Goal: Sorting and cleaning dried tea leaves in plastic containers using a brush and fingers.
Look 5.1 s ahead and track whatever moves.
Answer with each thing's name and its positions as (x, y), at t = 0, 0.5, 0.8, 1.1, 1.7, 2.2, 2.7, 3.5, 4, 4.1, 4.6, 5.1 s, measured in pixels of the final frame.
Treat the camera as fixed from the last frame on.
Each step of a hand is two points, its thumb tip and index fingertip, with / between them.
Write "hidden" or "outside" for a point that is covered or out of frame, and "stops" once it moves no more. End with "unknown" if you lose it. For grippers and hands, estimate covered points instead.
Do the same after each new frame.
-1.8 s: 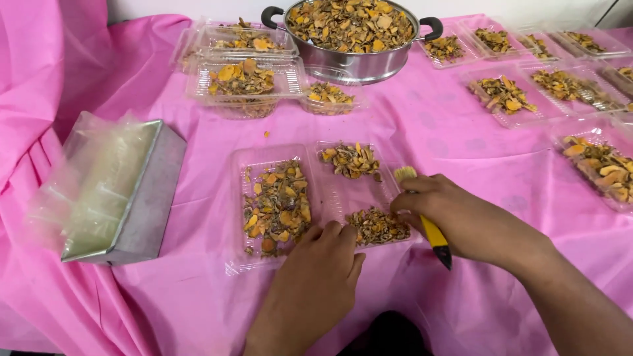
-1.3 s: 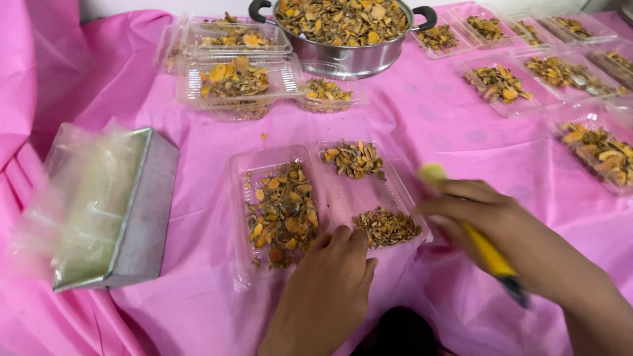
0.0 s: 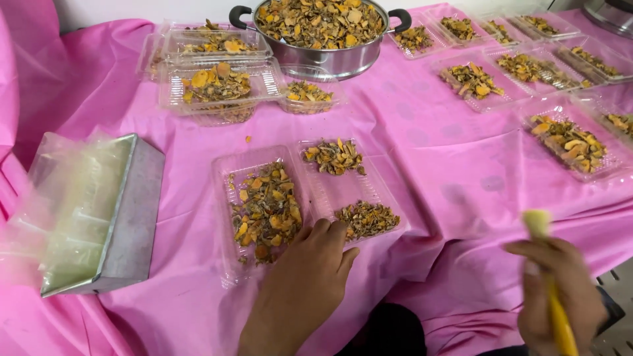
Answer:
yellow-handled brush: (554, 302) (411, 211) (400, 213) (406, 204) (411, 208) (427, 254) (425, 241) (441, 254) (433, 235) (419, 226) (370, 157) (413, 175)
small dried leaf piece: hidden hidden hidden hidden (364, 206) (353, 204) (341, 203) (353, 209) (348, 211) (350, 213) hidden hidden
left hand: (357, 251)/(344, 247) (355, 250)/(341, 249) (357, 248)/(343, 247) (360, 248)/(344, 232) (358, 209)/(361, 223) (339, 211)/(339, 226) (340, 207)/(341, 224) (349, 215)/(347, 234) (345, 219)/(343, 234) (348, 221)/(346, 234) (369, 255)/(352, 237) (341, 254)/(324, 251)
right hand: (533, 264)/(515, 247) (375, 217)/(374, 214) (370, 220)/(375, 221) (374, 208)/(373, 208) (374, 209)/(370, 201) (388, 239)/(388, 209) (387, 215)/(383, 201) (405, 229)/(423, 204) (393, 208)/(387, 208) (373, 210)/(363, 186) (343, 150)/(351, 161) (376, 165)/(370, 166)

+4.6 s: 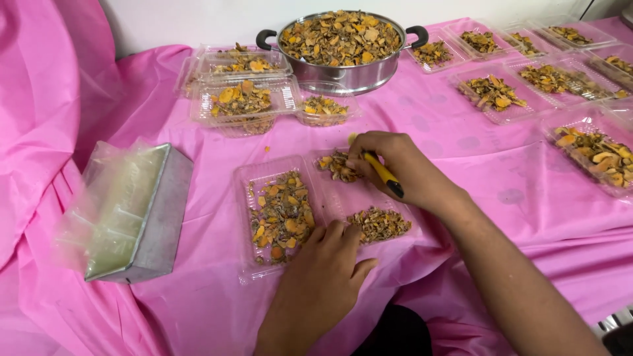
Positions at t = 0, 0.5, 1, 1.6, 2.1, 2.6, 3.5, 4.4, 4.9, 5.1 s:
yellow-handled brush: (377, 166) (420, 184) (411, 191) (416, 224) (399, 232) (367, 240) (414, 229) (405, 284) (397, 253) (408, 243)
left hand: (376, 263)/(360, 244) (349, 261)/(333, 257) (341, 260)/(322, 261) (346, 270)/(334, 258) (345, 264)/(329, 266) (346, 263)/(336, 256) (356, 229)/(360, 241) (344, 224)/(345, 236) (349, 230)/(349, 246) (351, 229)/(356, 232)
right hand: (352, 160)/(359, 171) (383, 175)/(378, 176) (378, 181)/(374, 185) (380, 221)/(371, 223) (370, 233)/(381, 241) (335, 244)/(346, 253) (363, 232)/(365, 226) (369, 263)/(366, 247) (368, 246)/(356, 227) (373, 234)/(362, 229)

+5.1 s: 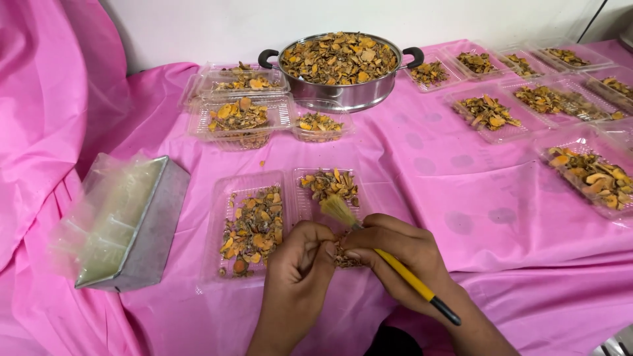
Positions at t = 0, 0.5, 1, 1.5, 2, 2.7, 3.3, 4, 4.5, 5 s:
yellow-handled brush: (389, 259) (386, 263) (402, 281) (359, 239) (381, 208) (385, 239) (399, 235) (408, 255) (420, 267) (426, 288)
small dried leaf piece: (338, 244) (341, 246) (323, 233) (318, 230) hidden hidden hidden hidden hidden hidden
left hand: (335, 244)/(341, 247) (337, 253)/(342, 260) (324, 235)/(324, 244) (318, 239)/(325, 241) (343, 282)/(337, 268) (343, 281)/(334, 276) (345, 254)/(350, 249) (336, 249)/(338, 257) (332, 251)/(336, 258) (337, 258)/(347, 255)
right hand: (355, 250)/(344, 244) (346, 249)/(347, 234) (366, 265)/(369, 245) (318, 232)/(319, 229) (347, 215)/(345, 230) (351, 248)/(355, 258) (365, 232)/(361, 232) (369, 236)/(376, 217) (380, 253)/(379, 240) (383, 275)/(377, 253)

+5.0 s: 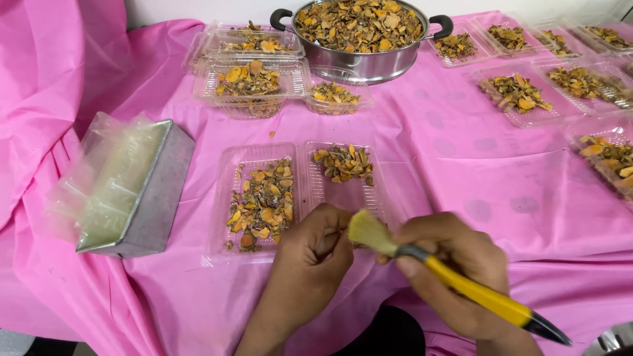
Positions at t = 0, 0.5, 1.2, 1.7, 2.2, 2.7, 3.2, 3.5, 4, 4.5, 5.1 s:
yellow-handled brush: (453, 278) (449, 231) (421, 241) (466, 275) (394, 231) (375, 147) (412, 205) (400, 216) (401, 218) (394, 214) (419, 217)
small dried leaf piece: hidden hidden (367, 233) (353, 227) (350, 223) hidden hidden hidden hidden hidden hidden
left hand: (351, 239)/(363, 237) (352, 233)/(354, 232) (364, 235)/(370, 245) (347, 235)/(342, 247) (350, 232)/(341, 246) (353, 252)/(349, 230) (352, 254)/(341, 251) (353, 256)/(337, 254) (352, 258)/(339, 255) (353, 257)/(345, 244) (366, 240)/(369, 237)
right hand: (405, 261)/(399, 238) (410, 204)/(399, 195) (373, 233)/(369, 223) (423, 254)/(423, 229) (360, 226)/(353, 208) (349, 139)/(339, 143) (435, 234)/(375, 206) (417, 240)/(367, 223) (406, 227)/(359, 222) (358, 229)/(359, 229) (375, 230)/(376, 229)

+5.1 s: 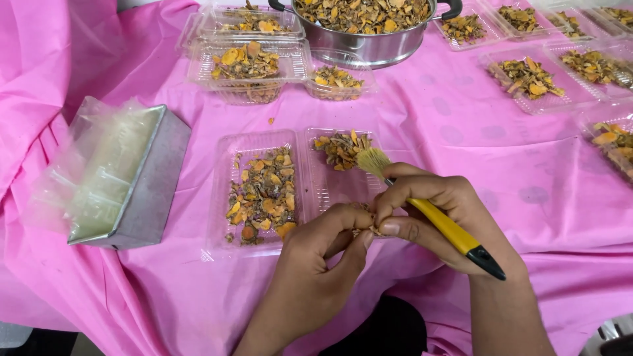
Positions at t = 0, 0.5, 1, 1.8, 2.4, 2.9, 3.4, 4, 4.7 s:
yellow-handled brush: (428, 211) (496, 267) (497, 283) (515, 244) (430, 233) (440, 221) (428, 216) (424, 212) (476, 266)
small dried leaf piece: (375, 230) (360, 215) (361, 222) (361, 234) (364, 225) (377, 231) hidden hidden hidden
left hand: (372, 236)/(375, 233) (358, 224)/(361, 230) (354, 235)/(359, 230) (354, 243)/(360, 239) (362, 232)/(361, 241) (367, 241)/(378, 233) (370, 246)/(381, 251) (370, 234)/(370, 233) (353, 228)/(358, 239)
right hand: (381, 225)/(382, 224) (497, 260)/(444, 210) (473, 268)/(432, 228) (507, 217)/(454, 204) (374, 217)/(370, 222) (379, 215)/(379, 235) (372, 215)/(381, 240) (367, 201)/(376, 228) (409, 232)/(400, 229)

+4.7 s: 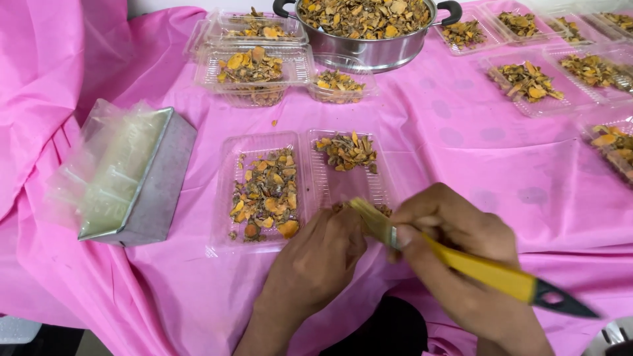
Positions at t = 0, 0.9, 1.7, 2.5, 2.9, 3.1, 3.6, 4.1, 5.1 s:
yellow-handled brush: (465, 263) (395, 206) (434, 194) (387, 212) (393, 204) (401, 202) (382, 213) (406, 201) (412, 211)
left hand: (348, 228)/(354, 238) (344, 216)/(346, 214) (360, 243)/(349, 222) (354, 242)/(340, 235) (352, 227)/(342, 232) (349, 218)/(343, 224) (336, 215)/(335, 222) (354, 219)/(355, 221) (341, 216)/(337, 219)
right hand: (401, 230)/(392, 227) (349, 201)/(352, 217) (405, 186)/(378, 187) (365, 222)/(355, 228) (359, 211)/(351, 210) (365, 206)/(358, 209) (360, 229)/(347, 220) (359, 209)/(359, 211) (388, 194)/(374, 163)

